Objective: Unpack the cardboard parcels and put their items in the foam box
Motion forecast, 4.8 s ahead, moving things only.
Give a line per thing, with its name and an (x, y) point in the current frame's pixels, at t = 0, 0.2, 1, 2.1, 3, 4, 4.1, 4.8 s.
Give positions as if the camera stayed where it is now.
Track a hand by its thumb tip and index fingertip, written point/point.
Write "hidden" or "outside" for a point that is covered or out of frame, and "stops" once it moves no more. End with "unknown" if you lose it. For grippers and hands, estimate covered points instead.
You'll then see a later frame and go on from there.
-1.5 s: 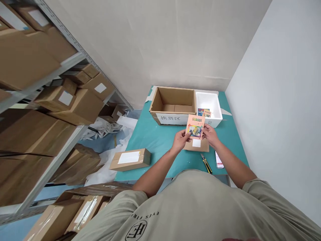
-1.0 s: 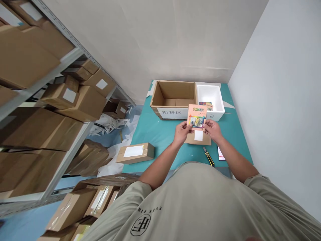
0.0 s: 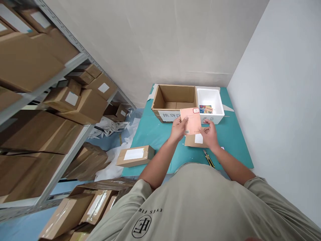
pink illustrated booklet: (191, 121) (194, 121) (196, 119) (200, 120) (194, 130) (207, 110) stops
left hand: (189, 116)/(190, 118) (192, 118)/(193, 118) (195, 124)/(195, 120) (195, 125)/(190, 123) (189, 117)/(185, 114) (186, 134)/(181, 131) (186, 134)/(181, 132) (188, 139)/(184, 138)
right hand: (198, 127)/(201, 122) (201, 125)/(202, 127) (202, 125)/(205, 125) (205, 119)/(208, 120) (196, 132)/(199, 134) unknown

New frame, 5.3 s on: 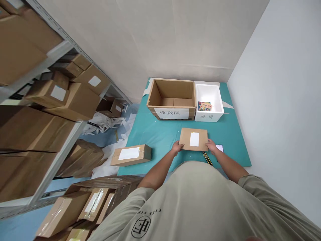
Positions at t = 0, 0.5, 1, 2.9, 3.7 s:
flat cardboard parcel with white label: (194, 139) (181, 137) (225, 179) (226, 199) (226, 199)
left hand: (187, 143)/(183, 142) (180, 139)/(177, 134) (203, 163)/(204, 141) (201, 173)/(195, 162) (176, 157)/(175, 153)
right hand: (204, 144)/(204, 139) (202, 143)/(206, 133) (229, 172)/(234, 165) (260, 227)/(262, 219) (211, 165)/(214, 161)

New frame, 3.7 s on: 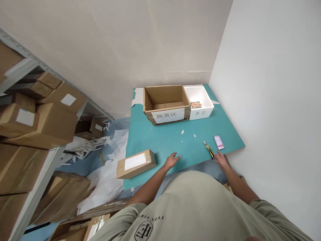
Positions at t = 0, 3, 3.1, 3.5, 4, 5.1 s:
taped cardboard parcel with long label: (136, 163) (187, 143) stops
yellow and black utility knife: (209, 150) (211, 143) (209, 138) (188, 139) (181, 143) (188, 141)
left hand: (179, 156)/(177, 154) (185, 161)/(184, 148) (185, 161)/(184, 149) (185, 160)/(185, 148) (185, 161)/(184, 149) (184, 162)/(185, 150)
right hand: (213, 153)/(215, 150) (210, 143)/(209, 138) (209, 140)/(208, 134) (187, 139)/(184, 136) (184, 144)/(181, 144) (191, 141)/(187, 141)

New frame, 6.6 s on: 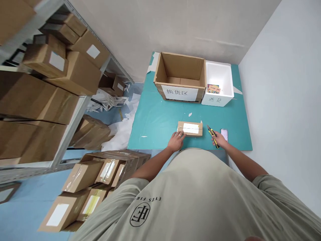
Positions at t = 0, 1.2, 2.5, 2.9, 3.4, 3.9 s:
taped cardboard parcel with long label: (190, 129) (191, 129) (190, 128) (181, 129) stops
yellow and black utility knife: (213, 137) (208, 136) (214, 140) (211, 140) (201, 133) (201, 133)
left hand: (182, 141)/(186, 134) (189, 127)/(190, 123) (188, 127)/(185, 118) (189, 135)/(192, 120) (181, 136)/(185, 123) (181, 135)/(185, 122)
right hand: (212, 135)/(210, 131) (206, 134)/(205, 132) (214, 139)/(213, 134) (209, 139)/(209, 134) (199, 132)/(198, 127) (199, 132)/(197, 128)

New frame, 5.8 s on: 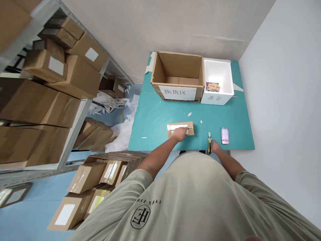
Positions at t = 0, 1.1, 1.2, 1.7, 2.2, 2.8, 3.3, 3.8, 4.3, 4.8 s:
taped cardboard parcel with long label: (181, 129) (184, 129) (185, 130) (185, 129) (189, 129) (190, 128) (190, 128) (188, 127) (179, 135) (179, 134)
yellow and black utility knife: hidden (211, 147) (211, 147) (211, 147) (211, 147) (211, 147) (211, 147) (211, 147) (212, 141) (209, 138)
left hand: (184, 136)/(186, 131) (178, 131)/(181, 124) (179, 130)/(182, 125) (184, 124)/(178, 123) (178, 129)/(176, 124) (177, 126)/(175, 118) (185, 135)/(186, 136) (185, 130)/(182, 129) (177, 136)/(172, 137) (188, 145)/(183, 130)

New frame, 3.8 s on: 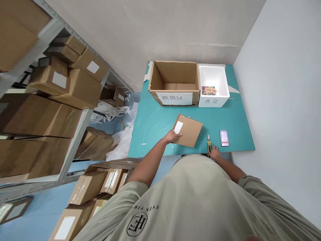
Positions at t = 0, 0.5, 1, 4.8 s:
taped cardboard parcel with long label: (187, 131) (178, 139) (178, 139) (193, 135)
yellow and black utility knife: (209, 145) (208, 144) (203, 141) (204, 129)
left hand: (184, 134)/(181, 133) (176, 140)/(172, 141) (188, 149)/(182, 134) (186, 132)/(186, 137)
right hand: (209, 151)/(211, 147) (210, 151)/(212, 148) (204, 146)/(205, 146) (204, 143)/(206, 143)

